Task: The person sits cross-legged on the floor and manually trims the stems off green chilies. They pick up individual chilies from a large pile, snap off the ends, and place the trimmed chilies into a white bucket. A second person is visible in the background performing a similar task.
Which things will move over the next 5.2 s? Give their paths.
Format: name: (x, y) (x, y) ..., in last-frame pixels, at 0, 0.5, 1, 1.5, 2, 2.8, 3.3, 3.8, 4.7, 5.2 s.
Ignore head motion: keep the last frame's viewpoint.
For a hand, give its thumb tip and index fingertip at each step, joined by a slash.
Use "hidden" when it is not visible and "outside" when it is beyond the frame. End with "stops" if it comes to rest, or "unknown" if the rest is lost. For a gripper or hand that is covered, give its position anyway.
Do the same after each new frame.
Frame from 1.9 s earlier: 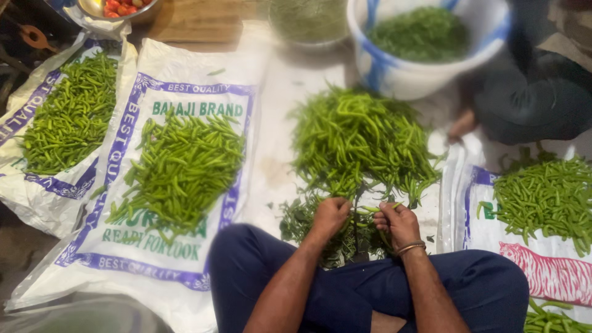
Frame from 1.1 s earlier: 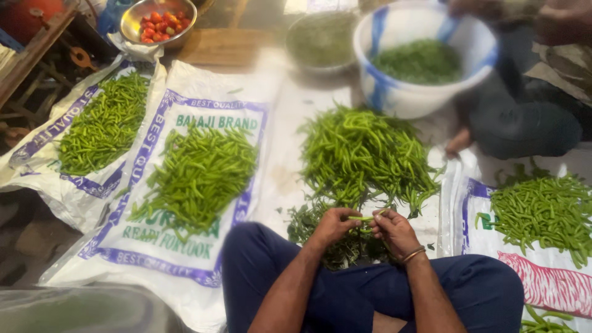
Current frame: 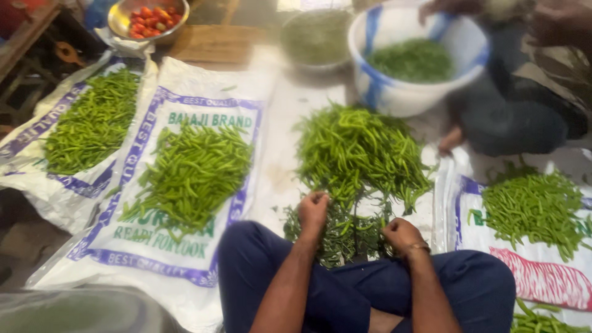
green chili: hidden (362, 220) (364, 221) (367, 218) (363, 222) (317, 194) hidden hidden hidden hidden
green chili: hidden hidden hidden hidden hidden hidden hidden (358, 223) (336, 189) (336, 194)
left hand: (326, 196)/(324, 194) (352, 216)/(349, 215) (352, 214)/(353, 220) (350, 212)/(348, 210) (355, 228)/(354, 221) (322, 192)/(317, 191) (339, 230)/(334, 228) (351, 227)/(350, 222) (326, 183)/(332, 181) (325, 181)/(333, 184)
right hand: (380, 228)/(384, 228) (367, 224)/(368, 219) (369, 226)/(368, 220) (373, 221)/(374, 216) (372, 226)/(369, 216) (392, 206)/(391, 208) (388, 209)/(385, 211) (365, 218)/(363, 218) (532, 215)/(457, 188) (415, 220)/(363, 210)

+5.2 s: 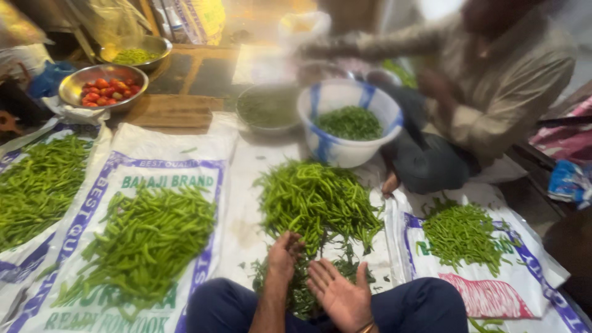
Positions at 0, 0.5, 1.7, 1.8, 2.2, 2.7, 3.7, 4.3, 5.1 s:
green chili: (297, 244) (288, 242) (297, 240) (292, 232) (292, 237) (339, 268) hidden hidden hidden
left hand: (286, 232)/(294, 234) (282, 234)/(287, 235) (300, 238)/(299, 240) (291, 236)/(289, 237) (294, 234)/(291, 232) (331, 274)/(330, 274) (291, 273)/(290, 275) (328, 262)/(326, 261) (305, 272)/(298, 265)
right hand: (369, 262)/(323, 257) (448, 242)/(415, 235) (360, 272)/(354, 238) (399, 256)/(395, 224) (456, 231)/(442, 222) (340, 267)/(335, 267) (331, 274)/(329, 267) (342, 274)/(342, 271) (353, 253)/(351, 243)

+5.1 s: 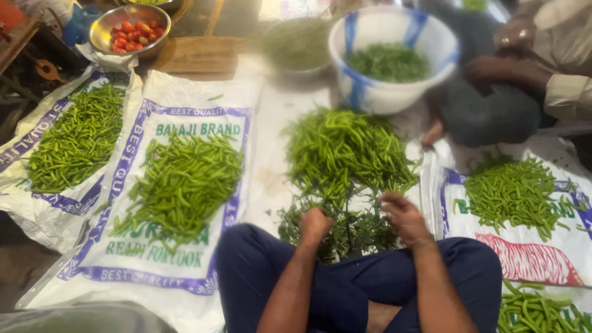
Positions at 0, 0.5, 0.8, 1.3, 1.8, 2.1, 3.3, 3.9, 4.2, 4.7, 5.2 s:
green chili: hidden (368, 206) (358, 219) hidden hidden hidden hidden hidden hidden hidden hidden
left hand: (332, 221)/(325, 213) (340, 215)/(338, 214) (353, 212)/(354, 213) (321, 220)/(315, 217) (342, 218)/(335, 216) (351, 214)/(350, 211) (343, 207)/(340, 208) (352, 225)/(351, 218) (344, 220)/(342, 216) (286, 185)/(293, 190) (311, 181)/(311, 181)
right hand: (383, 205)/(383, 195) (364, 209)/(366, 208) (362, 223)/(356, 220) (379, 207)/(376, 203) (375, 212)/(378, 212) (374, 218)/(378, 218) (361, 210)/(363, 213) (363, 221)/(361, 221) (354, 219)/(355, 220) (373, 193)/(372, 188) (351, 194)/(352, 188)

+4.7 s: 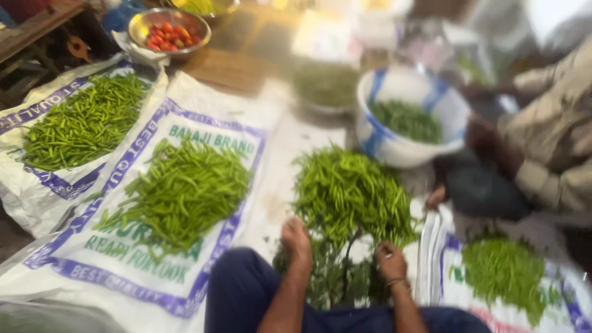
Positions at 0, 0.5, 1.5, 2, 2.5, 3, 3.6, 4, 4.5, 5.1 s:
green chili: hidden hidden (371, 263) (368, 260) (354, 260) (359, 259) (350, 265) hidden hidden hidden
left hand: (296, 217)/(300, 223) (322, 219)/(322, 219) (354, 254)/(355, 257) (345, 248)/(343, 246) (350, 271)/(349, 261) (347, 254)/(345, 249) (349, 262)/(347, 264) (323, 260)/(322, 254) (333, 253)/(333, 250) (341, 253)/(339, 251)
right hand: (378, 244)/(378, 238) (355, 240)/(356, 234) (375, 267)/(373, 261) (367, 261)/(365, 256) (365, 266)/(363, 257) (363, 268)/(361, 266) (360, 275)/(356, 273) (411, 252)/(407, 231) (388, 245)/(389, 227) (361, 259)/(362, 256)

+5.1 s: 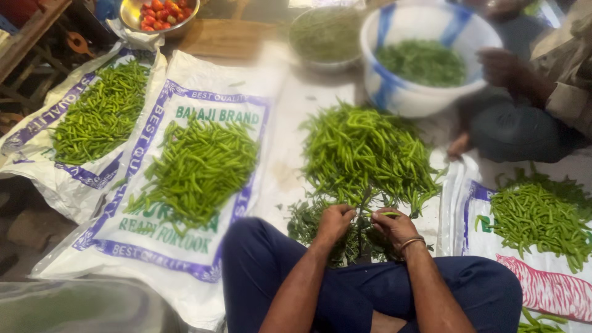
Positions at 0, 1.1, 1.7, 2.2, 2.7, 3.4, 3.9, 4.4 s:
green chili: (387, 214) hidden hidden (379, 208) (359, 208) (255, 172) hidden hidden
left hand: (354, 211)/(352, 210) (358, 209)/(358, 207) (334, 198)/(333, 196) (362, 214)/(362, 209) (360, 210)/(360, 205) (281, 174)/(275, 172) (328, 187)/(326, 186) (343, 199)/(341, 202)
right hand: (375, 215)/(377, 213) (380, 212)/(379, 211) (373, 225)/(377, 224) (386, 208)/(383, 207) (373, 211)/(371, 206) (434, 192)/(429, 190) (378, 186)/(380, 180) (372, 213)/(372, 209)

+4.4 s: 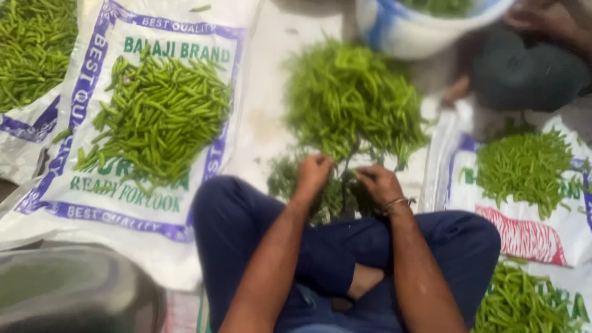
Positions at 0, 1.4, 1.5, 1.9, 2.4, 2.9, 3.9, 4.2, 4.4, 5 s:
green chili: (357, 174) (307, 148) (303, 147) hidden hidden hidden hidden hidden hidden hidden
green chili: hidden hidden hidden hidden hidden (362, 175) (343, 169) (312, 150) hidden hidden
left hand: (330, 161)/(327, 163) (334, 174)/(335, 171) (307, 147)/(304, 145) (302, 136)/(300, 137) (307, 139)/(310, 144) (329, 162)/(325, 161) (343, 174)/(343, 169) (317, 158)/(314, 154) (251, 134)/(255, 133) (291, 134)/(297, 137)
right hand: (360, 176)/(360, 171) (365, 179)/(367, 180) (400, 169)/(397, 164) (354, 143)/(360, 142) (380, 155)/(387, 152) (367, 179)/(369, 172) (358, 174)/(357, 171) (375, 172)/(377, 169) (396, 164)/(406, 158) (356, 162)/(357, 159)

